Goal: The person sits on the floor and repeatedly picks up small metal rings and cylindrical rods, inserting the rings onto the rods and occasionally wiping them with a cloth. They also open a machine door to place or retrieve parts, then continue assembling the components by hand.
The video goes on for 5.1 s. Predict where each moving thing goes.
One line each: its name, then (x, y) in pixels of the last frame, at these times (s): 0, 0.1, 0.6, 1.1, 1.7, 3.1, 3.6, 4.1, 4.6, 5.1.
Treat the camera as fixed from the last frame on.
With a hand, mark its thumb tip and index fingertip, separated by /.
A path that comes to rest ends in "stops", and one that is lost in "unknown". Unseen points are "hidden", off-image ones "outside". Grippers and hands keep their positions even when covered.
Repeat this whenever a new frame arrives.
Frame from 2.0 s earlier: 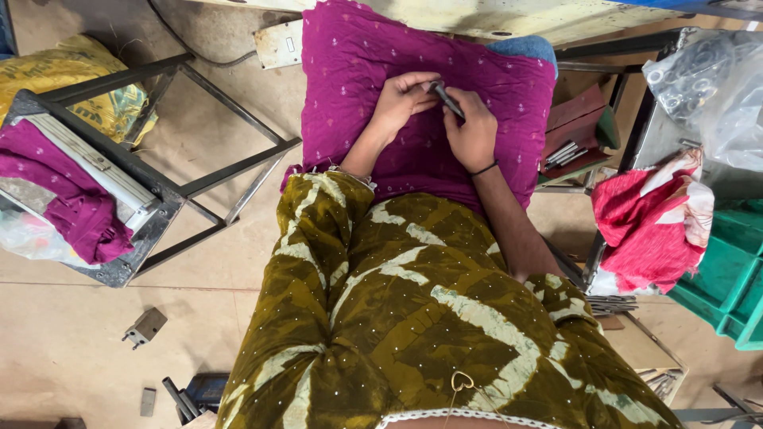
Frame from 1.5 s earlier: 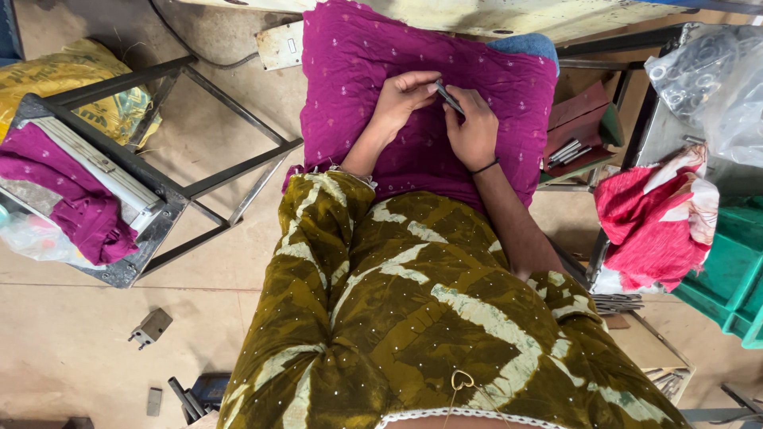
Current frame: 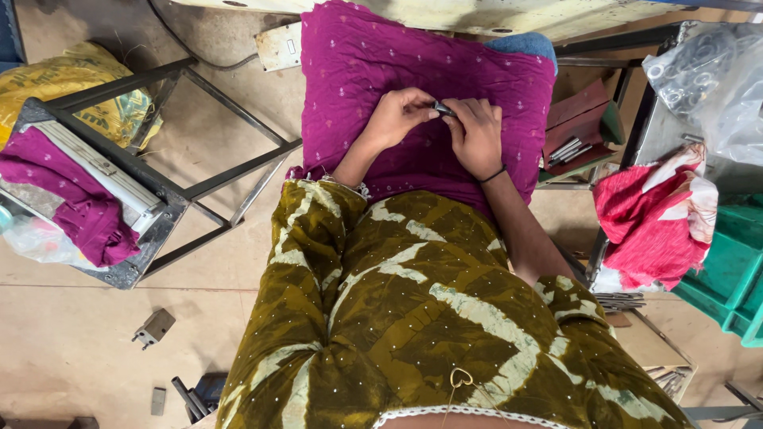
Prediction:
dark cylindrical metal rod: (447, 111) (448, 111) (447, 110) (446, 111) (445, 112) (452, 115) (457, 116) (453, 116) (463, 108) (455, 102)
small silver metal ring: (435, 105) (435, 105) (435, 105) (434, 107) (433, 108) (440, 109) (442, 112) (439, 112) (427, 79) (436, 92)
left hand: (435, 114)/(435, 104) (435, 114)/(435, 104) (435, 114)/(437, 102) (434, 114)/(436, 104) (436, 114)/(437, 106) (436, 101)/(444, 103) (436, 106)/(452, 108) (437, 109)/(444, 110) (420, 79)/(432, 69) (431, 96)/(440, 82)
right hand: (445, 116)/(446, 102) (445, 118)/(448, 102) (447, 117)/(450, 104) (444, 116)/(447, 105) (442, 116)/(446, 106) (442, 115)/(447, 108) (451, 117)/(464, 100) (461, 114)/(462, 103) (459, 106)/(467, 98) (449, 108)/(457, 95)

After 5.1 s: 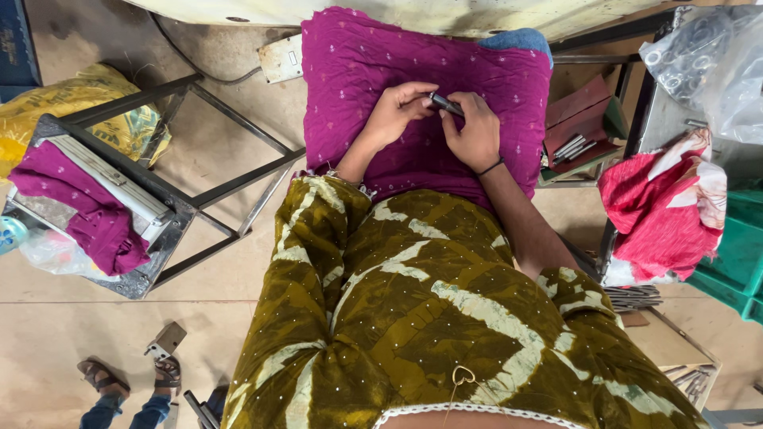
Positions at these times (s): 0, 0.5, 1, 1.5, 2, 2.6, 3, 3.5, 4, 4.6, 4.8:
dark cylindrical metal rod: (449, 106) (446, 105) (446, 106) (444, 110) (444, 114) (454, 113) (456, 119) (452, 132) (454, 128) (451, 126) (454, 122)
small silver metal ring: (432, 97) (430, 98) (431, 103) (431, 108) (431, 111) (447, 107) (456, 117) (451, 131) (452, 127) (449, 123) (454, 116)
left hand: (427, 101)/(435, 87) (429, 105)/(433, 91) (432, 111)/(433, 98) (431, 116)/(435, 103) (432, 119)/(437, 105) (445, 118)/(447, 102) (455, 128)/(455, 103) (450, 143)/(448, 125) (457, 141)/(451, 122) (441, 122)/(451, 113) (441, 112)/(446, 101)
right hand: (445, 112)/(452, 98) (443, 111)/(449, 99) (446, 110)/(447, 98) (445, 115)/(445, 104) (445, 119)/(447, 108) (470, 100)/(448, 117) (472, 103)/(448, 125) (468, 107)/(448, 142) (470, 107)/(450, 139) (469, 104)/(447, 134) (469, 104)/(447, 133)

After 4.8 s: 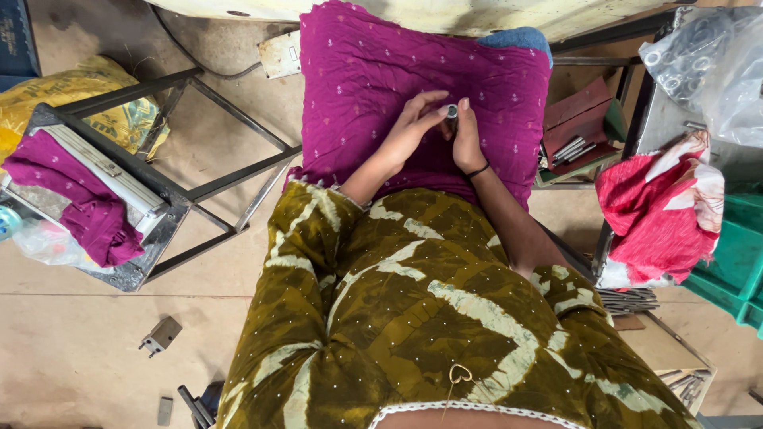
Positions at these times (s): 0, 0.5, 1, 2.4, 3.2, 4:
dark cylindrical metal rod: (452, 117) (441, 112) stops
small silver metal ring: (452, 111) (443, 102) (438, 105) hidden (428, 108) hidden
left hand: (439, 107)/(445, 95) (435, 99)/(446, 103) (430, 95)/(442, 110) (429, 98)/(439, 100) (420, 99)/(438, 111) (430, 100)/(441, 100)
right hand: (467, 99)/(445, 128) (453, 89)/(437, 121) (448, 94)/(438, 126) (447, 93)/(432, 123) (439, 96)/(433, 130) (444, 93)/(432, 120)

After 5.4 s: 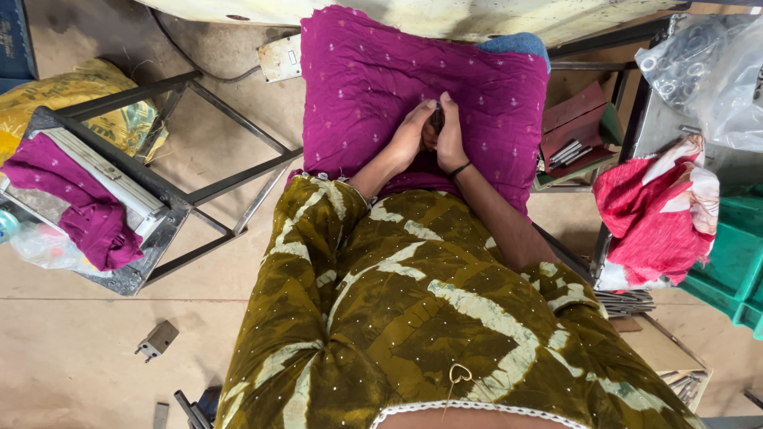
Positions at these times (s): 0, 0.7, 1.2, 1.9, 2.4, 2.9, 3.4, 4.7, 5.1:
left hand: (430, 103)/(439, 103) (427, 100)/(434, 119) (436, 104)/(445, 115) (430, 96)/(444, 108) (435, 106)/(442, 110) (433, 112)/(440, 102) (434, 113)/(439, 104) (432, 104)/(435, 106) (436, 110)/(441, 102)
right hand: (449, 97)/(434, 131) (444, 100)/(435, 131) (450, 99)/(434, 122) (429, 113)/(440, 114) (437, 118)/(453, 118) (444, 122)/(451, 111) (440, 121)/(447, 111) stops

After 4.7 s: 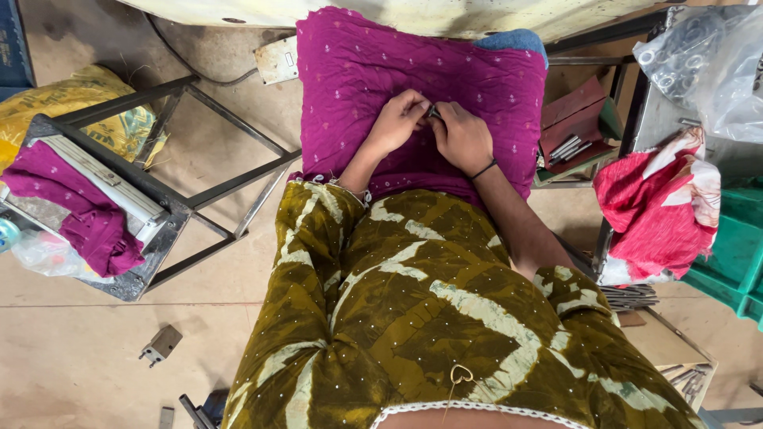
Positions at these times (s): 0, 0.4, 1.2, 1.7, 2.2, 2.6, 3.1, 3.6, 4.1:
dark cylindrical metal rod: (435, 114) (436, 114) (457, 110) (445, 116) (443, 116) (441, 117) (439, 119) (438, 123) (439, 112)
small silver metal ring: (430, 111) (428, 106) (422, 97) (427, 103) (428, 106) (429, 109) (431, 114) (430, 118) (438, 106)
left hand: (426, 103)/(429, 105) (430, 109)/(435, 100) (416, 92)/(428, 92) (423, 107)/(434, 92) (425, 110)/(433, 97) (427, 110)/(433, 103) (428, 111)/(432, 112) (430, 111)/(429, 120) (429, 100)/(438, 108)
right hand: (434, 120)/(439, 109) (433, 119)/(437, 108) (458, 118)/(457, 96) (446, 122)/(448, 109) (444, 122)/(446, 110) (443, 124)/(445, 110) (440, 125)/(443, 111) (436, 128)/(443, 116) (453, 109)/(435, 124)

